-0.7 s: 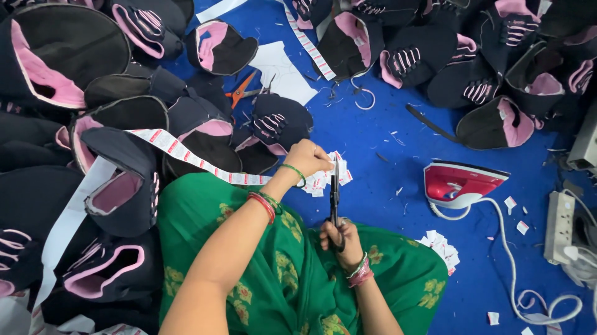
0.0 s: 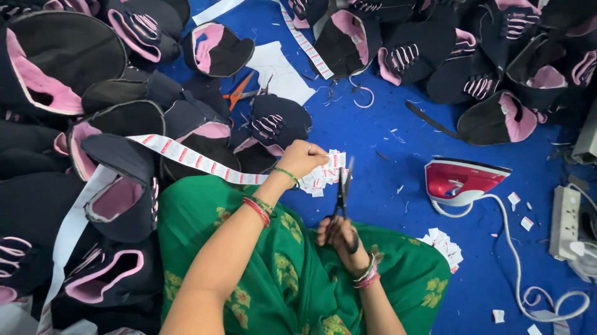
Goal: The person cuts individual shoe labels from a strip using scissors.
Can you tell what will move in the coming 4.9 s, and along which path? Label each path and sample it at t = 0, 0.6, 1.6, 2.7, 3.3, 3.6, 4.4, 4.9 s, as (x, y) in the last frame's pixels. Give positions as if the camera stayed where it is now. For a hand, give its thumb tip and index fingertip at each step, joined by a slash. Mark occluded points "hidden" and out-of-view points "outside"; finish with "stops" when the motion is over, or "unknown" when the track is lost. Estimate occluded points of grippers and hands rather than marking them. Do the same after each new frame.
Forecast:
black-handled scissors: (341, 203) (333, 201) (363, 202) (377, 194) (334, 201) (334, 201) (347, 204) (337, 205)
white label strip with red print: (218, 170) (214, 166) (218, 169) (236, 178) (227, 163) (229, 163) (231, 169) (235, 169)
left hand: (328, 161)/(326, 158) (328, 164)/(328, 161) (327, 169)/(326, 165) (328, 200)/(325, 199) (330, 162)/(329, 159) (332, 165)/(333, 161) (331, 166)/(331, 164) (333, 171)/(333, 168)
right hand: (349, 220)/(327, 221) (328, 224)/(317, 228) (362, 214)/(342, 216) (352, 211)/(349, 213) (334, 223)/(316, 222) (324, 224)/(318, 227) (353, 220)/(330, 222) (326, 228)/(322, 233)

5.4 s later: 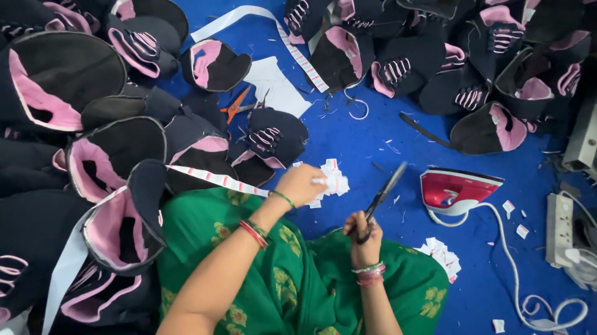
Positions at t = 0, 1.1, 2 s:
black-handled scissors: (377, 202) (394, 210) (481, 311)
white label strip with red print: (233, 184) (215, 168) (184, 175)
bunch of cut white labels: (330, 181) (330, 181) (308, 182)
left hand: (328, 194)/(326, 188) (295, 175)/(296, 174) (301, 188)/(314, 172)
right hand: (360, 215)/(352, 218) (369, 229)/(369, 233) (461, 319)/(471, 331)

